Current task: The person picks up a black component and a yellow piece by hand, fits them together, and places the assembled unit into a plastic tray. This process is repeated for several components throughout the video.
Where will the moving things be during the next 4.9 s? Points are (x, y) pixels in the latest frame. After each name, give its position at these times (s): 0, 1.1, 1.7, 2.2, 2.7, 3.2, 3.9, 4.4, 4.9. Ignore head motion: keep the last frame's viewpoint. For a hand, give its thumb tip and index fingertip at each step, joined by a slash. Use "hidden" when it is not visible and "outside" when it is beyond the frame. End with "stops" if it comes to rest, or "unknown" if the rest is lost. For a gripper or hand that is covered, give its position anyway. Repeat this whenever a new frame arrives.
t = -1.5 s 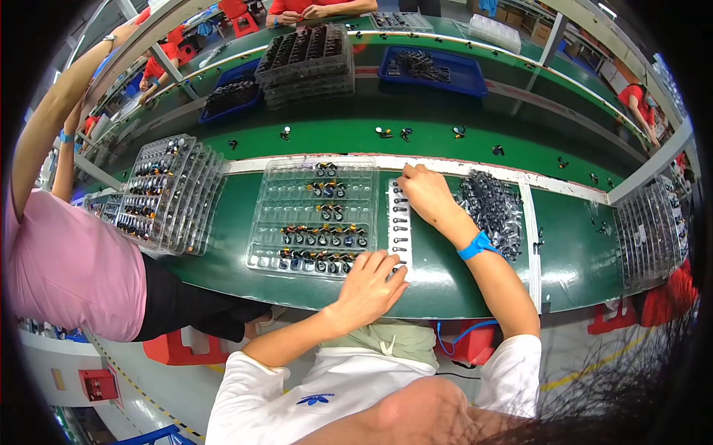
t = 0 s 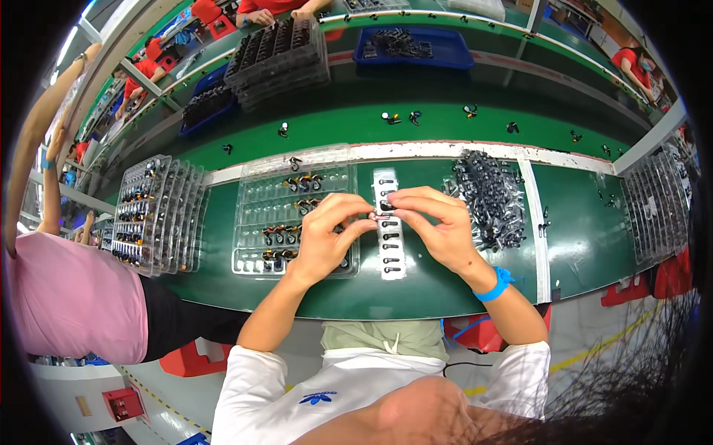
black earbud body with yellow piece: (373, 214) (372, 216) (340, 158) (428, 118) stops
black earbud body with yellow piece: (294, 162) (294, 162) (294, 162) (294, 162) (294, 162) (297, 156) (375, 208) (370, 209) (373, 215)
black earbud stem cover: (387, 206) (384, 228) hidden hidden hidden hidden hidden hidden hidden
black earbud stem cover: (387, 181) (387, 181) (387, 181) (384, 183) (389, 181) (386, 187) (381, 212) (380, 215) (384, 222)
left hand: (371, 224)/(369, 209) (377, 239)/(376, 220) (339, 166)/(336, 152) (395, 262)/(395, 250) (386, 242)/(393, 230) (298, 156)/(292, 152) (369, 221)/(374, 204) (374, 228)/(376, 205) (373, 228)/(377, 215)
right hand: (402, 211)/(396, 202) (392, 235)/(387, 222) (405, 198)/(400, 183) (394, 191)/(393, 188) (397, 185)/(392, 181) (397, 190)/(392, 177) (392, 220)/(387, 208) (391, 226)/(388, 214) (392, 229)/(387, 221)

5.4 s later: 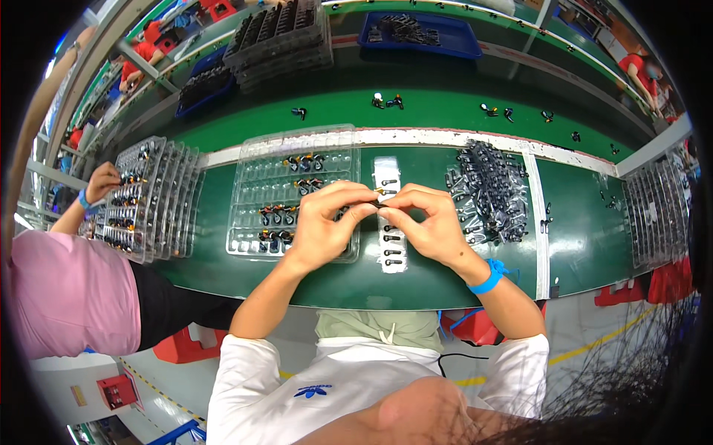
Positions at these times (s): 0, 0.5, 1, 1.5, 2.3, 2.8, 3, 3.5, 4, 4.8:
black earbud body with yellow piece: (378, 201) (329, 92) stops
black earbud body with yellow piece: (317, 162) (317, 158) (317, 153) (317, 149) (333, 166) (368, 197) (368, 205) (367, 209) (363, 204) hidden
black earbud stem cover: (389, 181) (387, 184) (396, 167) (389, 181) (387, 184) (390, 198) (383, 208) (380, 209) (377, 209) hidden
left hand: (366, 208)/(371, 195) (339, 133)/(341, 119) (348, 185)/(347, 176) (317, 151)/(317, 142) (334, 165)/(334, 159) (361, 197)/(368, 189) (365, 207)/(375, 200) (366, 215)/(370, 199) (375, 224)/(377, 201) (358, 169)/(355, 155)
right hand: (386, 213)/(383, 205) (399, 192)/(392, 184) (406, 174)/(398, 164) (400, 187)/(396, 176) (399, 192)/(397, 183) (404, 202)/(399, 192) (398, 211)/(391, 201) (395, 215)/(389, 204) (395, 217)/(390, 207) (399, 195)/(395, 183)

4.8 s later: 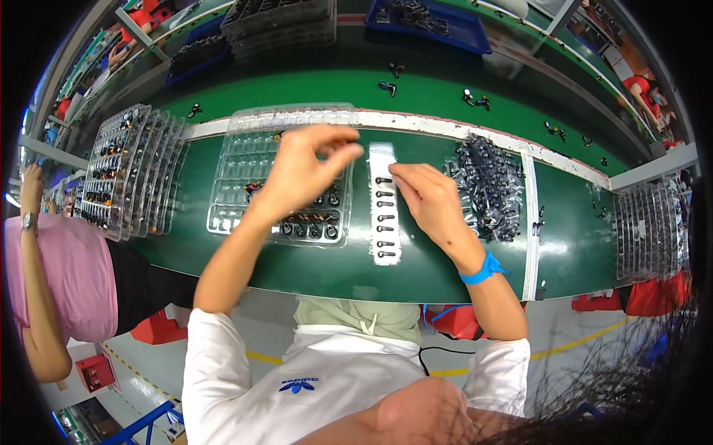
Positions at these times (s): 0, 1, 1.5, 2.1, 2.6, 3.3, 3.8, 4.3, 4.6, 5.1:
black earbud body with yellow piece: hidden (299, 140) (336, 125) (375, 183) (374, 178) (374, 179) (327, 82) (362, 77) stops
black earbud body with yellow piece: (292, 166) (292, 166) (292, 166) (292, 166) (292, 166) (292, 166) (292, 166) (304, 159) (338, 138) (372, 193)
black earbud stem cover: (383, 180) (386, 170) (379, 170) (375, 189) (380, 190) (379, 194) hidden hidden hidden hidden
black earbud stem cover: (383, 194) (383, 194) (383, 194) hidden hidden hidden (374, 194) (383, 182) (392, 164) (377, 192)
left hand: (352, 151)/(350, 136) (297, 141)/(294, 136) (318, 136)/(321, 120) (364, 198)/(369, 175) (369, 200)/(373, 179) (366, 197)/(372, 185) (319, 80)/(322, 67) (309, 160)/(303, 152) (330, 153)/(334, 138) (363, 200)/(373, 182)
right hand: (392, 182)/(389, 169) (394, 177)/(387, 166) (390, 178)/(388, 165) (386, 198)/(381, 185) (385, 201)/(382, 185) (383, 201)/(381, 193) (387, 203)/(380, 193) (392, 189)/(383, 181) (398, 175)/(395, 163) (388, 199)/(383, 187)

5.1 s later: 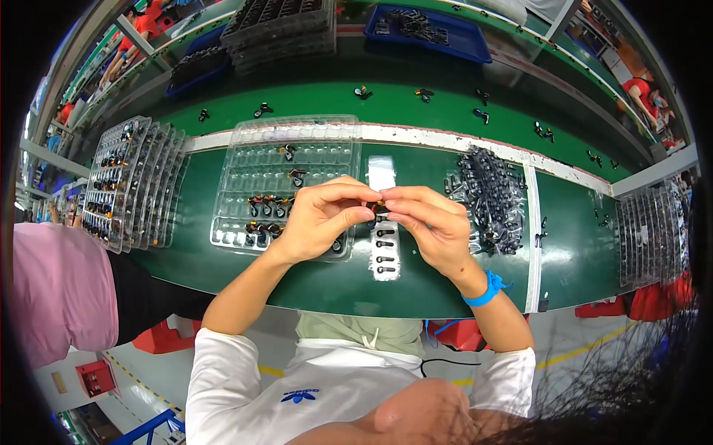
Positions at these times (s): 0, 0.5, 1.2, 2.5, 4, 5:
black earbud body with yellow piece: (375, 209) (375, 208) (378, 204) (414, 112) stops
black earbud body with yellow piece: (289, 151) (289, 151) (289, 151) (289, 151) (370, 208) (377, 212)
left hand: (367, 216)/(377, 198) (372, 224)/(380, 198) (370, 218)/(377, 202) (309, 84)/(309, 77) (367, 219)/(367, 192) (364, 218)/(367, 204)
right hand: (392, 215)/(387, 203) (388, 220)/(384, 209) (387, 218)/(391, 201) (394, 227)/(388, 219) (385, 216)/(383, 206) (382, 220)/(381, 211)

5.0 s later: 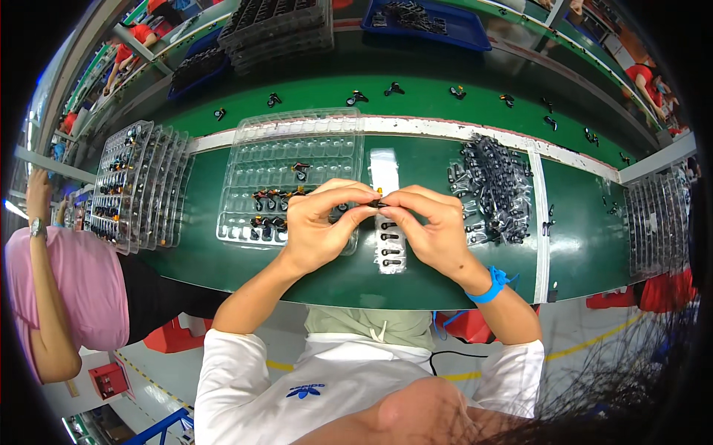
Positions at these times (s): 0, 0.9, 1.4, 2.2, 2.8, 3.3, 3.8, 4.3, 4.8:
black earbud body with yellow piece: (375, 201) (376, 87) stops
black earbud body with yellow piece: (301, 171) (301, 163) (300, 158) (375, 200) (371, 201) (373, 200) (377, 207) (336, 107) (372, 94)
black earbud stem cover: (389, 226) (390, 223) (379, 202) (380, 206) (377, 206) (379, 203) (382, 211) hidden hidden
left hand: (368, 210)/(370, 196) (317, 153)/(315, 145) (309, 161)/(303, 152) (365, 208)/(367, 187) (369, 211)/(373, 192) (372, 213)/(372, 194) (369, 215)/(373, 204) (337, 99)/(331, 90) (345, 196)/(339, 183)
right hand: (386, 211)/(384, 203) (400, 233)/(399, 228) (386, 207)/(380, 195) (390, 212)/(388, 198) (390, 213)/(387, 202) (391, 213)/(389, 200) (386, 218)/(386, 208) (395, 237)/(390, 229) (397, 229)/(394, 224)

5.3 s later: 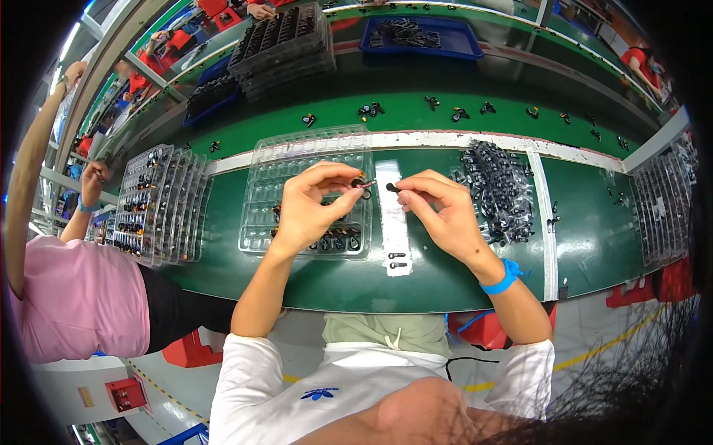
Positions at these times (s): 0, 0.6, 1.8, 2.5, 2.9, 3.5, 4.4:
black earbud body with yellow piece: (361, 186) (373, 205) (372, 212) (311, 116) (318, 117) stops
black earbud body with yellow piece: (336, 211) (336, 211) (336, 211) (336, 211) (340, 211) (391, 210) (368, 186)
black earbud stem cover: (392, 188) (382, 208) (382, 219) hidden hidden hidden hidden
black earbud stem cover: (397, 256) (397, 256) (397, 256) (393, 254) (394, 250) (394, 254) (375, 259)
left hand: (357, 194)/(356, 173) (368, 211)/(370, 191) (372, 230)/(375, 210) (313, 116)/(309, 108) (339, 206)/(330, 197) (396, 216)/(398, 200) (365, 192)/(365, 174)
right hand: (405, 197)/(398, 186) (397, 213)/(390, 203) (391, 227)/(387, 217) (406, 257)/(403, 250) (404, 255)/(400, 248) (405, 256)/(404, 250) (391, 262)/(391, 252)

